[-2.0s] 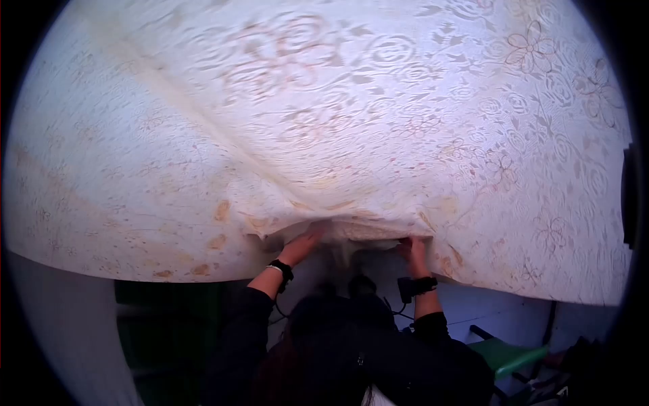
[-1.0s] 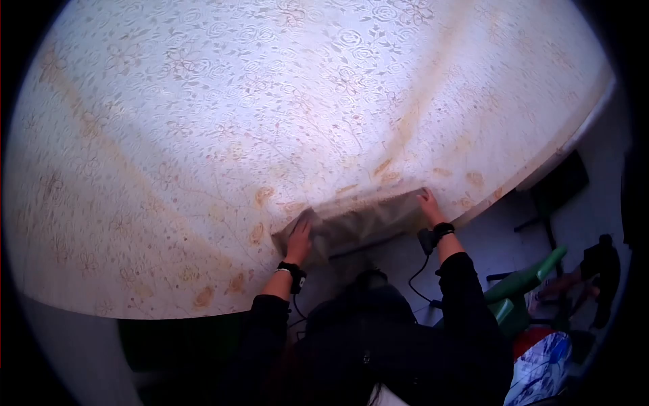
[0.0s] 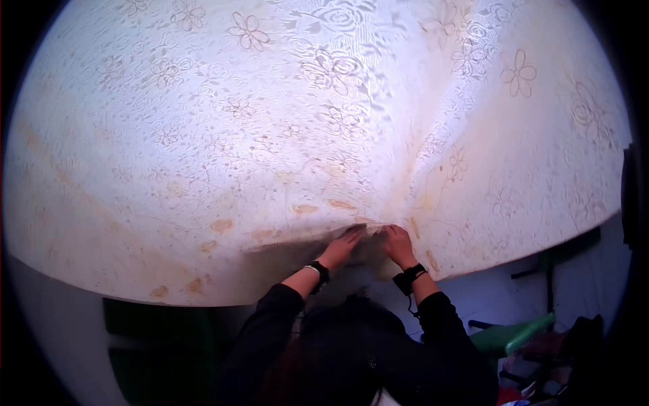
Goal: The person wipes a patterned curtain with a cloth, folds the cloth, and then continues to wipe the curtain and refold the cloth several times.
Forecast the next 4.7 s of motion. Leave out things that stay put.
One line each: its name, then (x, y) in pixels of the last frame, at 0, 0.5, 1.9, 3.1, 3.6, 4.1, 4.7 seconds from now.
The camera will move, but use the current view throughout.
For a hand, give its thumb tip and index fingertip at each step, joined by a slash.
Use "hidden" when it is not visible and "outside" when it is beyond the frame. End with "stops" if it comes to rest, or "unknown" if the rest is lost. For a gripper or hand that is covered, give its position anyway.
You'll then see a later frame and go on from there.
grey cleaning cloth: (371, 240) (368, 237) (343, 241) (371, 187) (391, 79) outside (358, 115)
cream floral curtain: (324, 127) (309, 138) (309, 138) (318, 64) (330, 52) (337, 59) (332, 63)
left hand: (349, 248)/(361, 234) (347, 249)/(356, 234) (335, 250)/(343, 238) (340, 219)/(342, 204) (352, 113)/(370, 73) outside (347, 139)/(342, 106)
right hand: (388, 242)/(386, 227) (385, 242)/(384, 229) (341, 241)/(338, 228) (396, 204)/(419, 188) (419, 100)/(460, 64) outside (373, 135)/(396, 97)

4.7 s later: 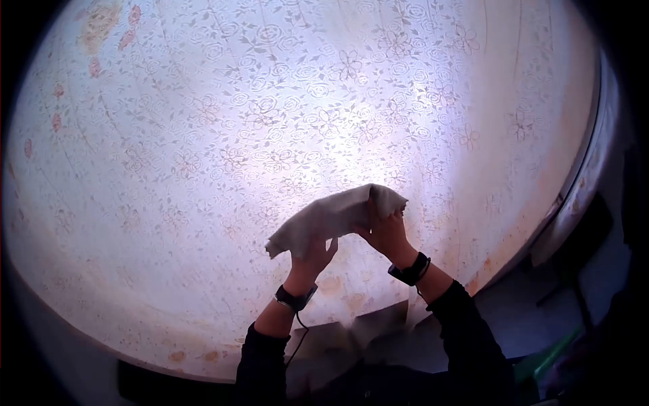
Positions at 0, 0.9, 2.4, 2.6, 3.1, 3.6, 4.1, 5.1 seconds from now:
grey cleaning cloth: (337, 214) (346, 252) (329, 274) (325, 281) (233, 313) (197, 333) (182, 337) (126, 322)
cream floral curtain: (309, 162) (302, 169) (256, 235) (245, 236) (195, 244) (179, 248) (160, 248) (165, 247)
left hand: (331, 236)/(321, 210) (333, 272)/(329, 251) (314, 291)/(298, 274) (305, 297)/(294, 284) (218, 333)/(209, 321) (187, 358)/(177, 348) (171, 362)/(160, 352) (137, 344)/(117, 328)
right hand: (353, 228)/(367, 191) (365, 260)/(372, 234) (357, 283)/(359, 258) (353, 288)/(355, 261) (261, 321)/(264, 294) (228, 335)/(220, 312) (206, 339)/(198, 317) (141, 328)/(126, 305)

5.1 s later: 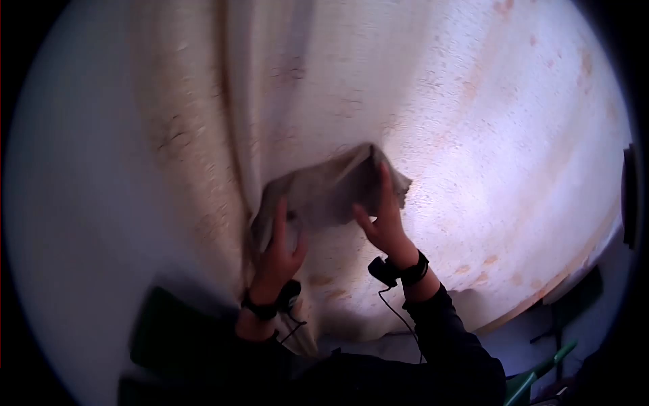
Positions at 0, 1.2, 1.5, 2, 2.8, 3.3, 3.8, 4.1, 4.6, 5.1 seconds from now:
grey cleaning cloth: (327, 193) (390, 148) (360, 225) (397, 158) (337, 290) (365, 216) (353, 259) (390, 192) (375, 223) (401, 190)
cream floral curtain: (375, 142) (422, 163) (391, 168) (415, 214) (358, 207) (383, 201) (361, 175) (414, 158) (383, 153) (417, 143)
left hand: (305, 237)/(280, 198) (399, 179)/(375, 139) (366, 244)/(361, 216) (387, 185)/(385, 138) (332, 305)/(329, 287) (326, 240)/(317, 215) (345, 266)/(336, 260) (356, 214)/(341, 200) (354, 247)/(349, 242) (376, 235)/(361, 197)
right hand: (352, 211)/(382, 165) (411, 155)/(423, 124) (377, 234)/(387, 211) (413, 165)/(430, 130) (354, 302)/(360, 284) (372, 219)/(396, 188) (363, 269)/(372, 245) (394, 203)/(417, 165) (379, 233)/(392, 201) (391, 203)/(413, 153)

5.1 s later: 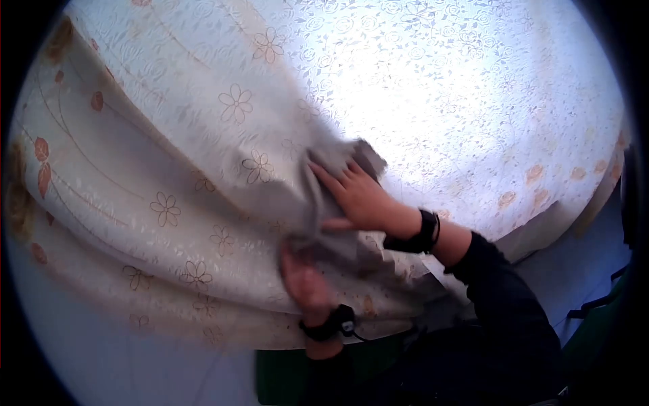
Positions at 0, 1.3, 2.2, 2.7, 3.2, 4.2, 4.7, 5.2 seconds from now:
grey cleaning cloth: (324, 208) (324, 267) (314, 237) (270, 222) (306, 239) (309, 255) (243, 244) (317, 223)
cream floral curtain: (314, 142) (281, 185) (279, 153) (253, 168) (290, 162) (281, 189) (255, 166) (289, 115)
left hand: (308, 276)/(287, 240) (316, 319)/(287, 302) (321, 243)/(291, 235) (277, 237)/(253, 222) (300, 249)/(277, 239) (299, 286)/(295, 284) (217, 274)/(205, 267) (314, 260)/(284, 242)
right hand: (322, 227)/(313, 160) (345, 271)/(354, 233) (327, 240)/(319, 226) (284, 238)/(268, 202) (316, 247)/(301, 231) (310, 265)/(295, 239) (265, 260)/(242, 231) (330, 241)/(342, 199)

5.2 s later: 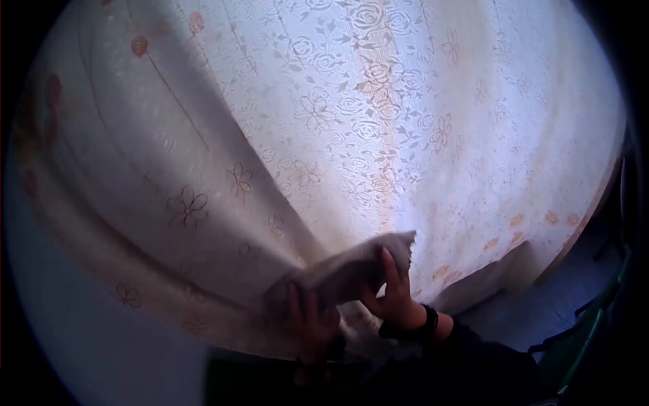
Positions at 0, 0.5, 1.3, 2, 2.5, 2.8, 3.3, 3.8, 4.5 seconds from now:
grey cleaning cloth: (345, 272) (308, 219) (306, 233) (352, 311) (345, 305) (350, 312) (360, 317) (430, 289) (457, 218)
cream floral curtain: (324, 152) (338, 148) (370, 191) (358, 227) (330, 235) (340, 230) (339, 228) (396, 204) (434, 179)
left hand: (335, 308)/(306, 290) (330, 247)/(296, 228) (316, 264)/(281, 243) (343, 330)/(331, 313) (340, 328)/(333, 310) (344, 328)/(337, 312) (347, 329)/(344, 317) (418, 310)/(416, 291) (440, 249)/(439, 228)
right hand: (356, 289)/(379, 250) (314, 238)/(322, 191) (318, 258)/(321, 212) (369, 317)/(372, 293) (354, 314)/(359, 287) (364, 322)/(367, 297) (377, 317)/(377, 295) (447, 299)/(448, 276) (476, 222)/(486, 198)

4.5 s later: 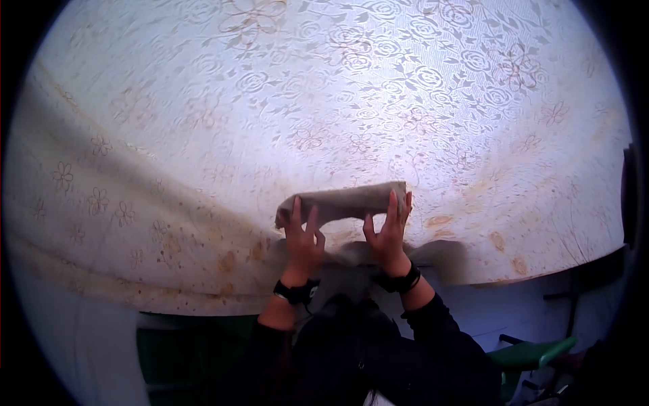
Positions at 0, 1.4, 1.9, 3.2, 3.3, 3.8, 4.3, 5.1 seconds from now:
grey cleaning cloth: (343, 202) (346, 183) (352, 208) (353, 238) (353, 239) (352, 241) (359, 242) (369, 240)
cream floral curtain: (324, 142) (324, 140) (335, 136) (336, 154) (334, 151) (342, 151) (350, 156) (346, 161)
left hand: (314, 230)/(315, 207) (319, 203)/(318, 183) (327, 227)/(329, 207) (334, 248)/(335, 231) (332, 249)/(335, 234) (332, 254)/(334, 238) (338, 252)/(339, 233) (349, 251)/(355, 233)
right hand: (370, 216)/(391, 192) (371, 188)/(381, 165) (374, 223)/(379, 201) (377, 248)/(381, 227) (376, 248)/(380, 228) (375, 251)/(380, 231) (380, 252)/(385, 231) (388, 243)/(395, 227)

